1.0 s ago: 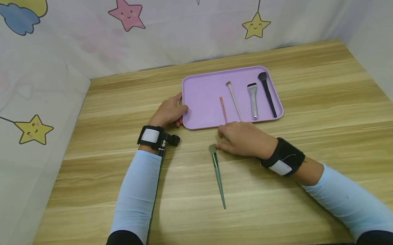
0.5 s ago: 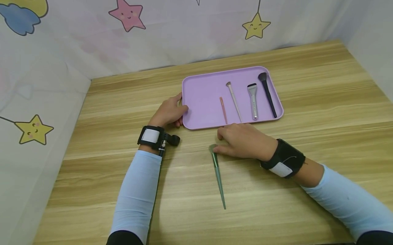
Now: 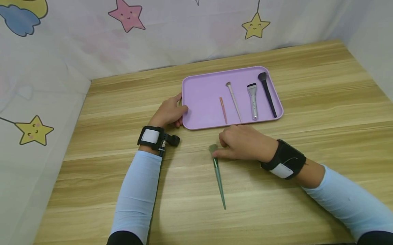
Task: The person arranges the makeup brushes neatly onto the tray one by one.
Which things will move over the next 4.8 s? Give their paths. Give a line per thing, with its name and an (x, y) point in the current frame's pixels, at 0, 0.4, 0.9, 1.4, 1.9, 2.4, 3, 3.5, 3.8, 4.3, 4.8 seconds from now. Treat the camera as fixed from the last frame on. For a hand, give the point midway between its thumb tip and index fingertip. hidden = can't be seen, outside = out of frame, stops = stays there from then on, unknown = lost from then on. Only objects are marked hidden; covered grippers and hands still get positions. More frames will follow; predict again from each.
green makeup brush: (219, 177) (219, 177) (219, 177) (219, 177) (230, 168) (229, 161) (226, 153) (217, 149) (216, 145) (216, 139) (218, 137)
right hand: (218, 152) (218, 156) (219, 161) (218, 166) (222, 162) (222, 159) (220, 154) (210, 151) (211, 146) (210, 139) (212, 137)

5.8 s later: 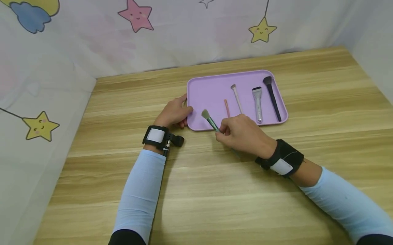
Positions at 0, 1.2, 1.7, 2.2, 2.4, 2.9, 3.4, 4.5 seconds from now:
green makeup brush: (220, 133) (216, 126) (214, 124) (213, 121) (212, 119) (211, 113) (210, 111) (207, 109)
right hand: (216, 135) (211, 125) (210, 122) (209, 119) (209, 118) (209, 113) (209, 110) (207, 118)

